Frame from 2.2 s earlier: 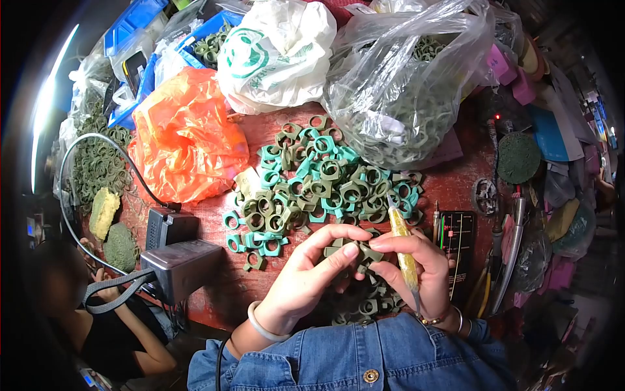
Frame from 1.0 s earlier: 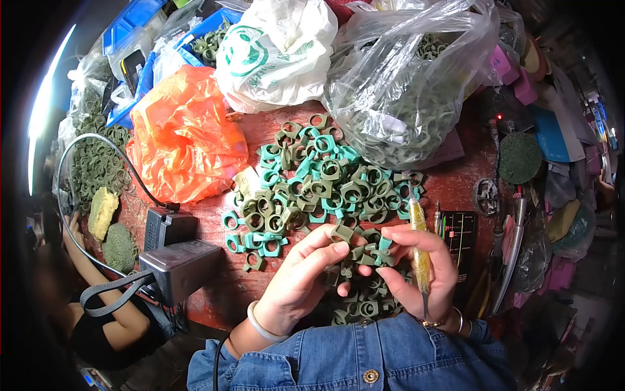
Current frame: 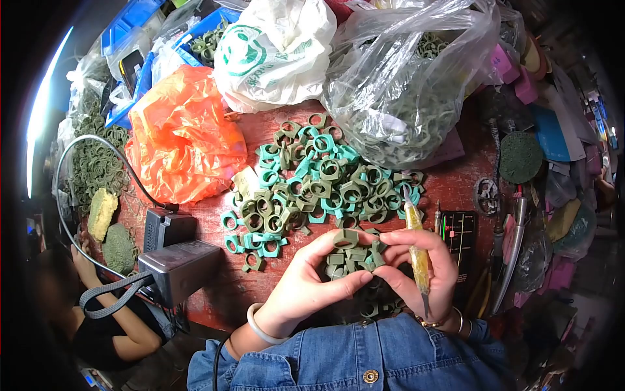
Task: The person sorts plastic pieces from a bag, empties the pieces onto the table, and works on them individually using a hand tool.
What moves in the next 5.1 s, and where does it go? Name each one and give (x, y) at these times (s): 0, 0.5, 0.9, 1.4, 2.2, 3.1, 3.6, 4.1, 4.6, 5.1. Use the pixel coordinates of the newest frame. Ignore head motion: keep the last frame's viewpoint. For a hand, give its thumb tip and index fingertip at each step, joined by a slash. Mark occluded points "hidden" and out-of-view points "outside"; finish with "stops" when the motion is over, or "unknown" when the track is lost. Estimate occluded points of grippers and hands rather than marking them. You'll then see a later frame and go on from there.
yellow pen-shaped hand tool: (417, 250) (413, 255) (416, 257) (420, 256) (336, 335) (340, 317) (370, 280) (422, 249) (422, 257) (419, 257)
bunch of olive green plastic rings: (350, 256) (355, 261) (352, 262) (353, 267) (224, 311) (216, 298) stops
teal plastic ring: (374, 256) (368, 263) (370, 259) (373, 240) (373, 240) hidden hidden hidden hidden hidden
small bunch of olive green plastic rings: hidden hidden hidden hidden hidden hidden hidden (343, 251) (356, 260) (361, 262)
pile of green and teal plastic rings: (316, 188) (316, 188) (316, 188) (316, 188) (316, 188) (316, 188) (337, 186) (342, 179) stops
left hand: (367, 279)/(367, 237) (370, 291)/(368, 234) (370, 289)/(369, 232) (362, 272)/(365, 256) (231, 303)/(219, 297) (261, 318)/(244, 306) (312, 243)/(279, 210) (340, 260)/(341, 238) (358, 270)/(358, 253) (351, 263)/(364, 250)
right hand: (373, 272)/(391, 234) (375, 270)/(388, 244) (385, 262)/(389, 248) (382, 265)/(395, 245) (334, 361)/(309, 349) (323, 337)/(311, 326) (344, 302)/(337, 291) (373, 264)/(385, 240) (372, 271)/(381, 254) (376, 267)/(384, 248)

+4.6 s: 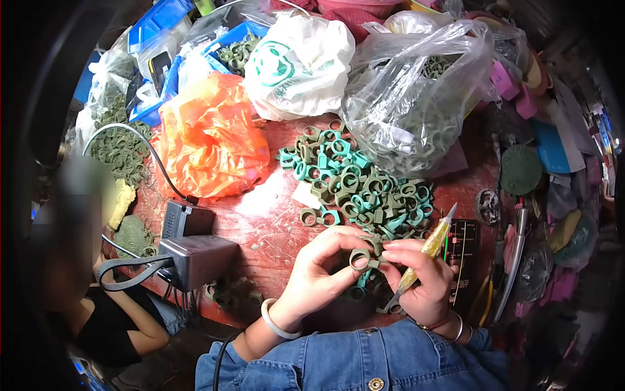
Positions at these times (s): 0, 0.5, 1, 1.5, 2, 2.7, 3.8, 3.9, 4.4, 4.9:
yellow pen-shaped hand tool: (426, 254) (423, 254) (433, 250) (426, 251) (421, 251) (418, 257) (396, 271) (421, 262) (408, 230) (410, 249)
small bunch of olive green plastic rings: (365, 256) (370, 259) (368, 247) (364, 259) (362, 257) (354, 254) (332, 242) (299, 232) (319, 240) (339, 242)
left hand: (367, 266)/(367, 250) (361, 260)/(373, 248) (358, 261)/(366, 225) (358, 269)/(359, 226) (357, 264)/(355, 235) (348, 259)/(348, 222) (331, 246)/(329, 217) (300, 235)/(299, 213) (334, 236)/(322, 221) (347, 248)/(340, 231)
right hand: (380, 268)/(388, 249) (384, 265)/(391, 245) (388, 261)/(403, 239) (382, 266)/(384, 246) (375, 272)/(380, 254) (375, 293)/(378, 272) (430, 299)/(398, 269) (430, 282)/(412, 253) (392, 250)/(392, 229) (398, 278)/(400, 233)

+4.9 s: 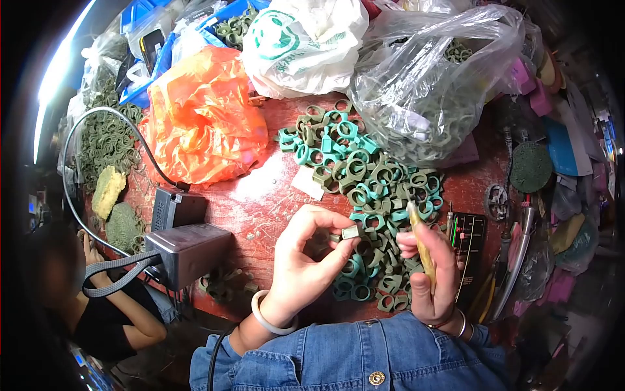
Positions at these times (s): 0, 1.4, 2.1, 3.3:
yellow pen-shaped hand tool: (424, 249) (410, 254) (433, 279) (433, 265)
small bunch of olive green plastic rings: (344, 236) (366, 254) (364, 247) (345, 233)
left hand: (351, 241)/(345, 223) (376, 271)/(382, 235) (359, 247)/(374, 224) (343, 237)/(351, 211)
right hand: (409, 281)/(413, 230) (382, 267)/(393, 257) (392, 281)/(403, 257) (405, 254)/(406, 232)

